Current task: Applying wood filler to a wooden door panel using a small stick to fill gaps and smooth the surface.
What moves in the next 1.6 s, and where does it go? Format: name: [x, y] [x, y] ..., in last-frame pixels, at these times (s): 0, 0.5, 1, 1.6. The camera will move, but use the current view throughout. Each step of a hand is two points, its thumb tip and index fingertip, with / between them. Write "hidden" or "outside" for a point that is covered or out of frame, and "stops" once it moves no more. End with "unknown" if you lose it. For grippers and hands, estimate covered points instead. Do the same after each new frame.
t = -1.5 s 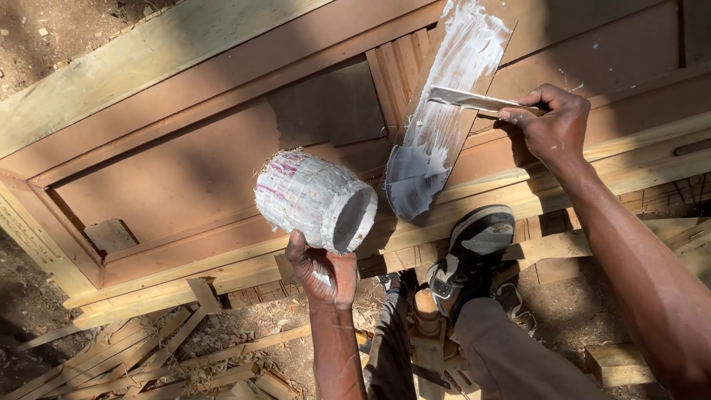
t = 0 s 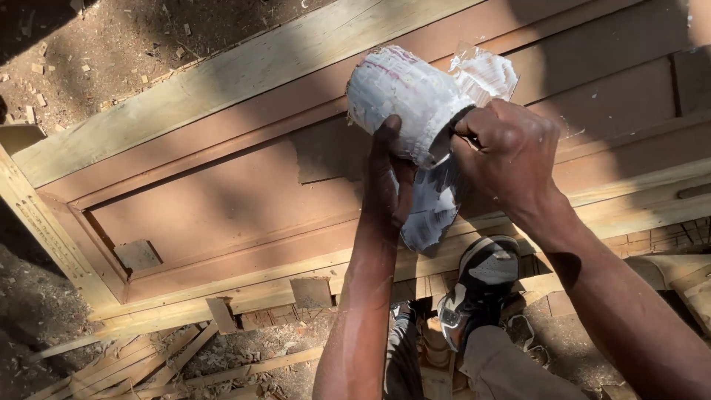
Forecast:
white plastic filler jar: [408, 102] [337, 187] [217, 205] [219, 234]
small flat applicator stick: hidden [393, 216] [387, 162] [380, 157]
left hand: [398, 115]/[413, 101] [309, 208]/[324, 191] [213, 230]/[241, 197] [303, 195]/[282, 183]
right hand: [462, 126]/[475, 135] [406, 224]/[411, 221] [403, 179]/[416, 182] [402, 175]/[412, 186]

